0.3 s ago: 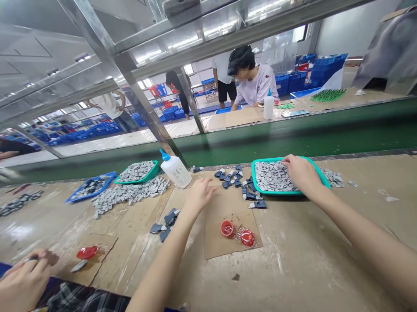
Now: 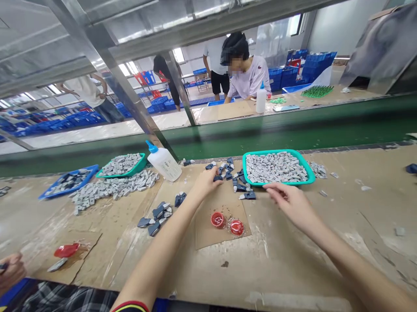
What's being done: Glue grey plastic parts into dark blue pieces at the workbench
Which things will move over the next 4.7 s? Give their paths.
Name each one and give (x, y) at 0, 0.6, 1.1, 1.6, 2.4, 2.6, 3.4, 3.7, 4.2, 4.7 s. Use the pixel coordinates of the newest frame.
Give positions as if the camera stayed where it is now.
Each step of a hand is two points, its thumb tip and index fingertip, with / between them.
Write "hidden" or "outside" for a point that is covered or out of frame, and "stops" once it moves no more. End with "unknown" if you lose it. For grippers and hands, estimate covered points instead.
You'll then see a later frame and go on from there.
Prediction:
dark blue plastic piece: (218, 178) (188, 210) (199, 233) (233, 237) (244, 236) (236, 227) (164, 207) stops
small grey plastic part: (265, 187) (232, 227) (233, 227) (239, 240) (250, 239) (242, 233) (187, 210) (173, 204) stops
dark blue plastic piece: hidden hidden hidden hidden hidden hidden hidden hidden (206, 183) (206, 231)
small grey plastic part: hidden hidden hidden hidden hidden hidden hidden (260, 197) (236, 225) (240, 223)
left hand: (225, 181)/(220, 176) (185, 208)/(193, 201) (200, 237)/(201, 227) (236, 239)/(232, 223) (250, 243)/(245, 229) (244, 235)/(235, 214) (199, 184)/(212, 177) (234, 185)/(242, 185) (209, 186)/(211, 182) (206, 236)/(200, 226)
right hand: (269, 189)/(264, 189) (234, 226)/(241, 226) (235, 224)/(251, 222) (242, 239)/(261, 231) (247, 239)/(255, 237) (249, 220)/(252, 224) (273, 156)/(271, 158) (261, 199)/(260, 196) (235, 226)/(242, 227) (239, 223)/(254, 217)

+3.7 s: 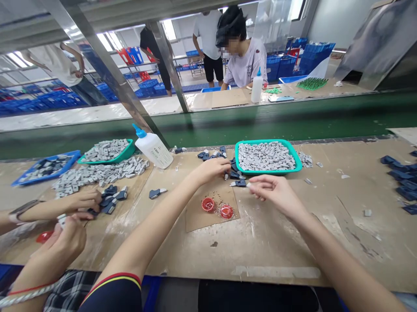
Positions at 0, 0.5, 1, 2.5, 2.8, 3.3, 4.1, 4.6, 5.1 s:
dark blue plastic piece: hidden (196, 171) (196, 217) (167, 195) (153, 191) (155, 188) stops
small grey plastic part: (249, 185) (225, 211) (229, 209) (172, 200) (160, 191) stops
dark blue plastic piece: hidden hidden hidden hidden hidden hidden (185, 216) (179, 244) (186, 242)
small grey plastic part: hidden hidden hidden hidden hidden (270, 163) (247, 206) (230, 212) (226, 212)
left hand: (225, 174)/(232, 174) (200, 174)/(202, 170) (195, 221)/(190, 212) (175, 204)/(162, 188) (154, 199)/(153, 185) (233, 175)/(238, 170) (187, 220)/(179, 215) (191, 241)/(191, 248) (188, 243)/(191, 238)
right hand: (250, 185)/(249, 183) (224, 211)/(230, 212) (228, 209)/(242, 203) (270, 153)/(272, 151) (267, 155)/(268, 157) (269, 163)/(268, 166) (244, 202)/(250, 205) (229, 212)/(234, 211) (222, 213)/(231, 215)

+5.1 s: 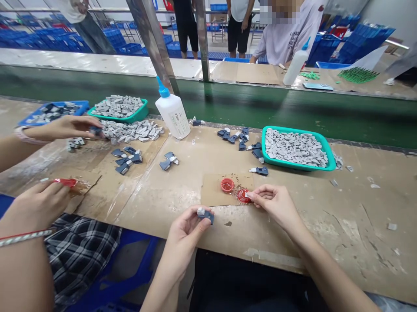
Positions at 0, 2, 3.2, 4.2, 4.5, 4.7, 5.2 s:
dark blue plastic piece: (207, 215) (166, 166) hidden hidden hidden hidden hidden
dark blue plastic piece: hidden hidden (244, 152) (200, 204) (194, 203) (198, 202) (223, 205)
small grey plastic part: hidden hidden (314, 170) (248, 194) (247, 194) (247, 194) (257, 195)
left hand: (210, 217)/(211, 213) (169, 172)/(159, 154) (250, 154)/(249, 152) (201, 199)/(195, 187) (193, 199)/(190, 188) (196, 201)/(191, 189) (219, 205)/(213, 191)
right hand: (245, 195)/(251, 198) (294, 146)/(289, 147) (320, 169)/(308, 169) (248, 194)/(250, 197) (245, 194)/(250, 198) (245, 194)/(250, 198) (259, 196)/(262, 200)

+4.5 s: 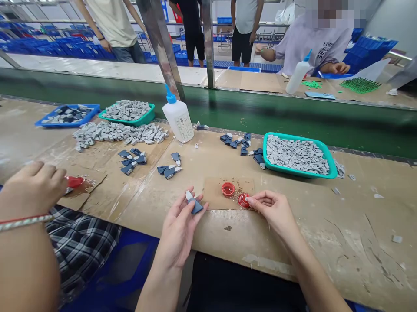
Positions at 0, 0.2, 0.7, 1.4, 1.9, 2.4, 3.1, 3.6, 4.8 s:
dark blue plastic piece: (195, 205) (199, 204) (224, 208) (248, 213) (248, 200) (169, 168) hidden hidden hidden
small grey plastic part: (248, 198) (248, 198) (258, 199) (256, 216) (254, 207) (174, 161) hidden hidden hidden
left hand: (195, 200)/(192, 190) (197, 202)/(193, 190) (220, 207)/(214, 194) (247, 217)/(241, 205) (256, 214)/(245, 187) (177, 171)/(175, 156) (247, 141)/(235, 138) (244, 152)/(243, 145) (214, 198)/(217, 185)
right hand: (246, 198)/(250, 202) (246, 198)/(250, 203) (259, 200)/(262, 205) (257, 215)/(261, 220) (257, 206)/(258, 214) (279, 145)/(281, 149) (283, 141)/(281, 144) (253, 200)/(255, 201) (254, 199)/(256, 201)

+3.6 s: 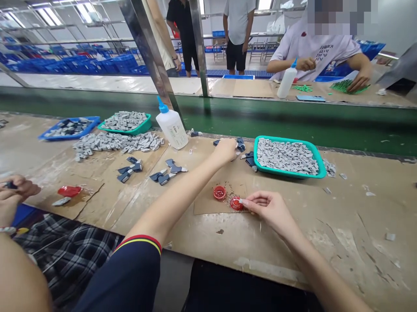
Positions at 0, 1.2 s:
left hand: (236, 157)/(235, 150) (202, 203)/(206, 190)

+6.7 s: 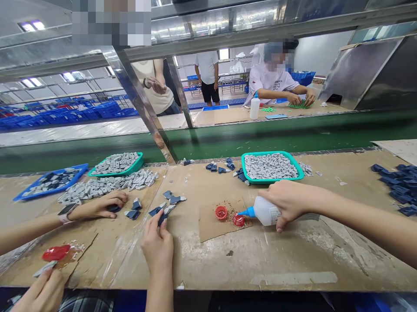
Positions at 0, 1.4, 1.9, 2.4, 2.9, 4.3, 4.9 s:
white glue bottle with blue nozzle: (272, 211) (168, 155) (173, 155) stops
dark blue plastic piece: hidden hidden (213, 161) (209, 163) (205, 168) (201, 216) (236, 215)
small grey plastic part: hidden hidden hidden hidden (274, 201) (241, 214) (243, 214)
right hand: (275, 231)/(267, 202) (154, 164)/(171, 148) (260, 152)/(259, 152) (252, 154)/(251, 154) (277, 198)/(273, 201) (242, 212)/(244, 216) (244, 211)/(246, 216)

